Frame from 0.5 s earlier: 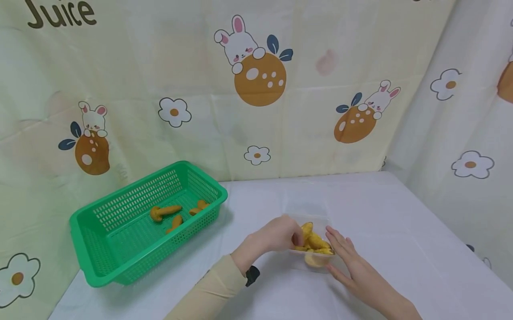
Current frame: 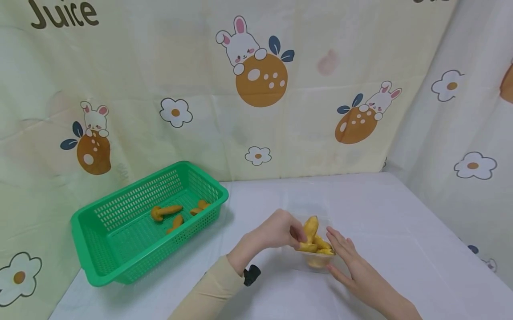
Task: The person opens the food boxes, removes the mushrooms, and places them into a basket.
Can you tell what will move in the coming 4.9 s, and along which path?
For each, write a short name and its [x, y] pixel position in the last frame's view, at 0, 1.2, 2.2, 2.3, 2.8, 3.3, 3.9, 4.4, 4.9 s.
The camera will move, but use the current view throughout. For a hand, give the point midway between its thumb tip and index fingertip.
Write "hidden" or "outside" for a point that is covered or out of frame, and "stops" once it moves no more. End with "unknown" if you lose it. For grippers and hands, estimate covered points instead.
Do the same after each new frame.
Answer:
yellow-brown mushroom: [309, 232] [219, 180] [183, 184] [174, 196] stops
left hand: [310, 242] [228, 187] [210, 183] [216, 182] [282, 210] [310, 233] [325, 240] stops

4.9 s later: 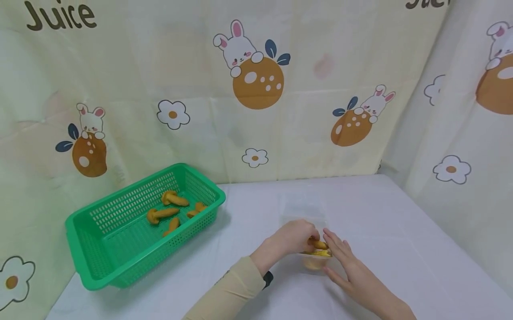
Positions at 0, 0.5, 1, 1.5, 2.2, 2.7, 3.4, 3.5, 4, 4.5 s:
yellow mushroom: [317, 244] [314, 239] [307, 234] [254, 194] [187, 198] [184, 200] stops
left hand: [322, 243] [317, 239] [312, 230] [258, 190] [201, 188] [228, 180] [320, 239] [322, 244] [325, 248] [327, 251]

